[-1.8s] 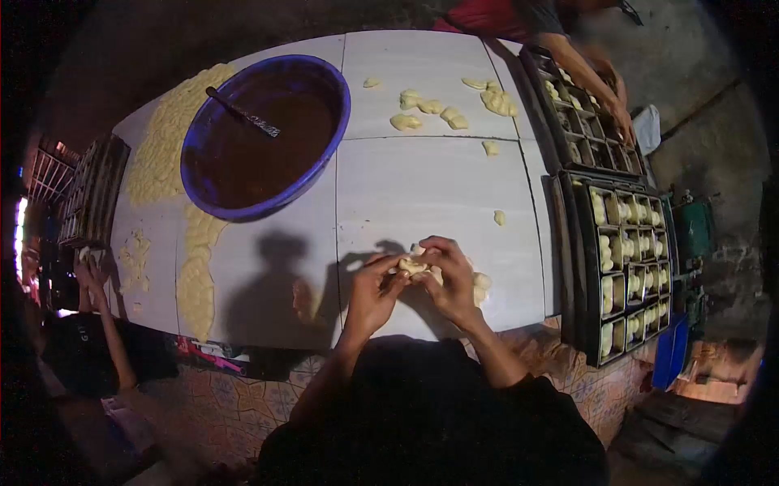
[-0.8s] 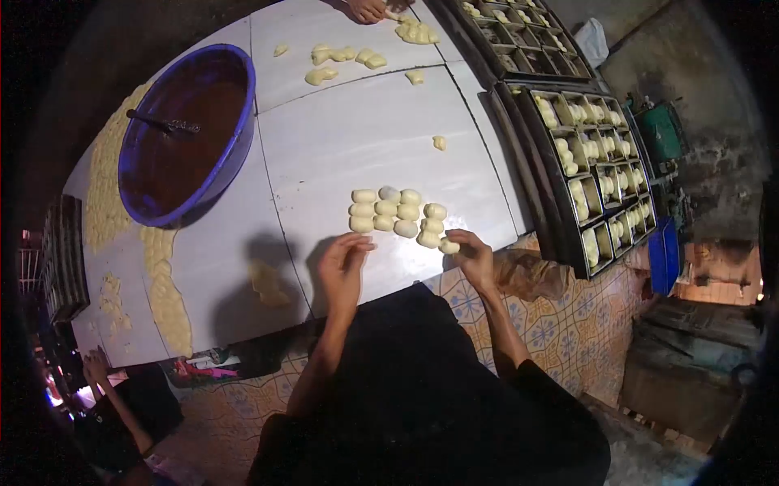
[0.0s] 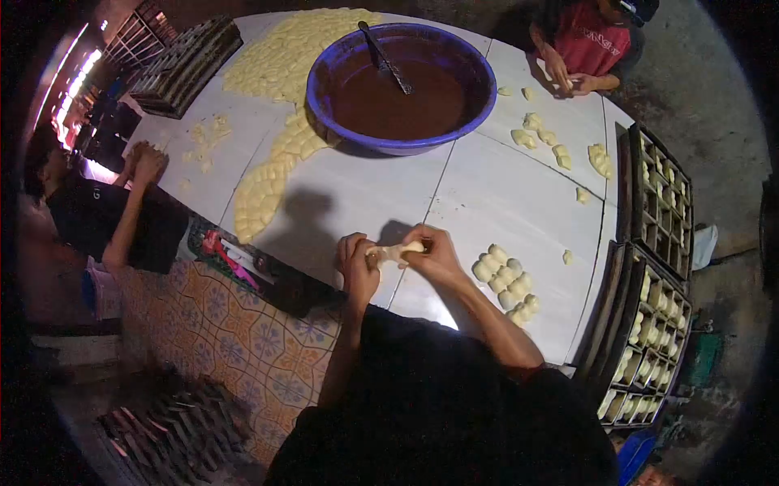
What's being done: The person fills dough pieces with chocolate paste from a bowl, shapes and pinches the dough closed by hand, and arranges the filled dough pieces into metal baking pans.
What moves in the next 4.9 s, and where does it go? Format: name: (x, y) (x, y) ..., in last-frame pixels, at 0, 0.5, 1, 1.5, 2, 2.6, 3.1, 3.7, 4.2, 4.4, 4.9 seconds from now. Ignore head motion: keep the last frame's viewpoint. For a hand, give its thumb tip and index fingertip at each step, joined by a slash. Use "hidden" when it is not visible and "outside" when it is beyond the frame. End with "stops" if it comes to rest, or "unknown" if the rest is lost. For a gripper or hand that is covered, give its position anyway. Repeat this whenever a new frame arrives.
pale yellow dough piece: (392, 253) (469, 256) (428, 275) (482, 261) (484, 263) (439, 126) (471, 227) (499, 332) (530, 329) (523, 335) (529, 331)
pale yellow dough piece: hidden hidden (617, 263) (531, 254) stops
left hand: (374, 249)/(372, 239) (470, 255)/(473, 229) (433, 247)/(446, 259) (483, 261)/(479, 229) (452, 242)/(480, 242) (453, 102)/(438, 125) (480, 228)/(480, 218) (504, 323)/(503, 313) (499, 323)/(503, 314) (479, 305)/(481, 299) (454, 272)/(455, 268)
right hand: (406, 252)/(405, 243) (481, 266)/(487, 235) (609, 249)/(623, 238) (491, 258)/(494, 245) (475, 265)/(478, 225) (501, 223)/(503, 201) (485, 243)/(486, 229) (522, 318)/(526, 306) (531, 334)/(542, 318) (523, 340)/(541, 320) (546, 282)/(561, 267)

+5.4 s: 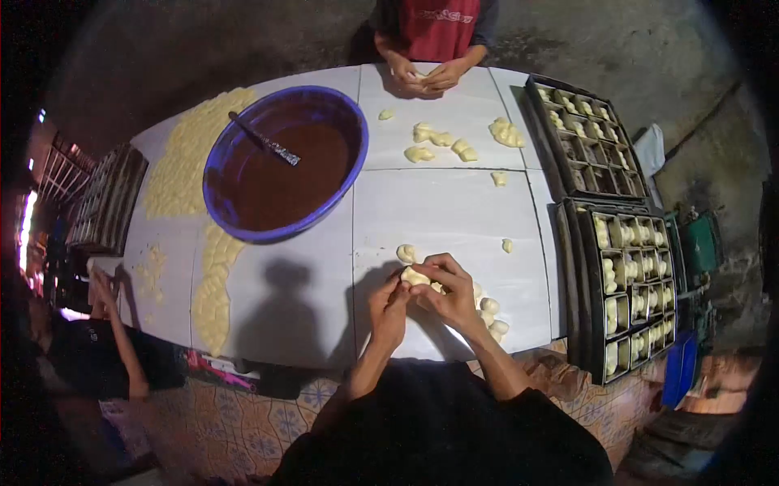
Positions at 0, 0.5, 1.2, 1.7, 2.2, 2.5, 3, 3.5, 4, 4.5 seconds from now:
pale yellow dough piece: (407, 253) (407, 253) (407, 253) (407, 253) (407, 253) (407, 253) (407, 253) (400, 289) (426, 277) (321, 195)
pale yellow dough piece: (415, 277) (419, 265) (375, 259) (427, 300) (449, 327) (502, 323) (504, 319) stops
left hand: (406, 281)/(410, 271) (325, 250)/(399, 243) (328, 227)/(357, 225) (421, 310)/(416, 288) (448, 331)/(445, 313) (459, 340)/(454, 300) (384, 298)/(383, 291) (391, 294)/(385, 278) (347, 268)/(408, 260) (321, 164)/(321, 197)
right hand: (412, 291)/(413, 264) (415, 294)/(399, 249) (400, 260)/(391, 250) (430, 301)/(429, 290) (452, 329)/(459, 306) (502, 331)/(501, 311) (472, 279)/(472, 256) (397, 289)/(393, 275) (421, 294)/(411, 251) (407, 274)/(411, 243)

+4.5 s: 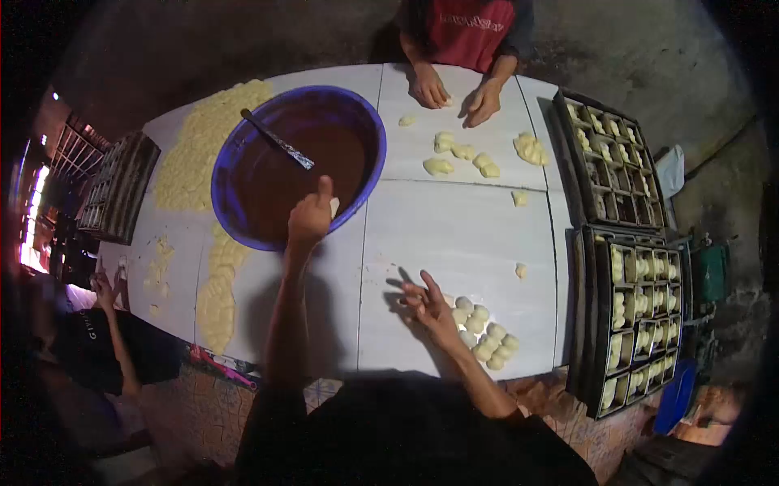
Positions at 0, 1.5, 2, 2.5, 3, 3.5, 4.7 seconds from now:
pale yellow dough piece: (332, 208) (409, 306) stops
pale yellow dough piece: (438, 166) (438, 166) (430, 167) (483, 283) (421, 313) (418, 316) (412, 323)
left hand: (333, 181)/(332, 211) (402, 306)/(395, 290) (402, 293)/(399, 282) (356, 293)/(359, 287) (404, 324)/(398, 297) (346, 304)/(406, 296) (412, 329)/(407, 312)
right hand: (415, 303)/(423, 267) (420, 304)/(416, 285) (432, 171)/(428, 157) (471, 287)/(470, 272) (414, 321)/(415, 306) (395, 334)/(391, 297) (421, 327)/(416, 316)

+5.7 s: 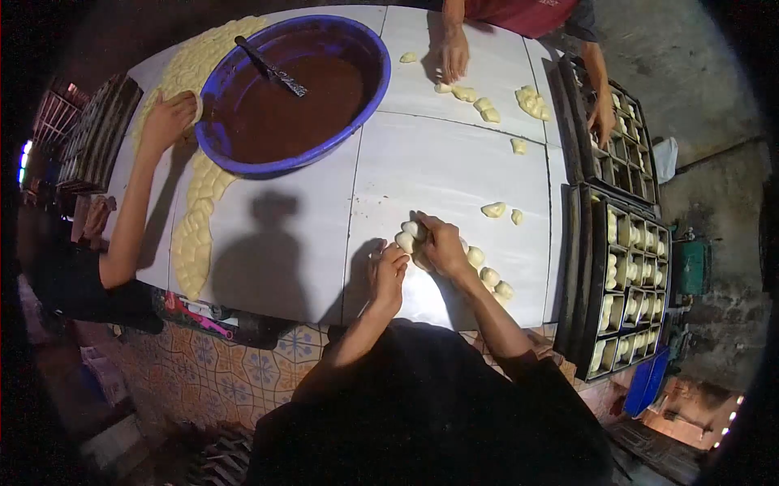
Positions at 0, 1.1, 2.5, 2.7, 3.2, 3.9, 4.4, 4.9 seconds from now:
pale yellow dough piece: (493, 209) (410, 266) (418, 262) (416, 277) (425, 216) hidden hidden hidden
row of filled dough rolls: hidden (475, 264) (475, 264) (475, 264) hidden hidden (494, 280) hidden
left hand: (388, 241)/(392, 237) (393, 257)/(402, 249) (415, 255)/(414, 246) (414, 261)/(414, 260) (403, 235)/(395, 216) (432, 262)/(434, 230) (496, 282)/(509, 257) (606, 171)/(595, 154)
right hand: (417, 234)/(413, 212) (397, 266)/(387, 237) (424, 256)/(422, 241) (419, 269)/(416, 257) (432, 231)/(425, 213) (472, 258)/(484, 234) (536, 293)/(549, 273) (666, 209)/(666, 202)

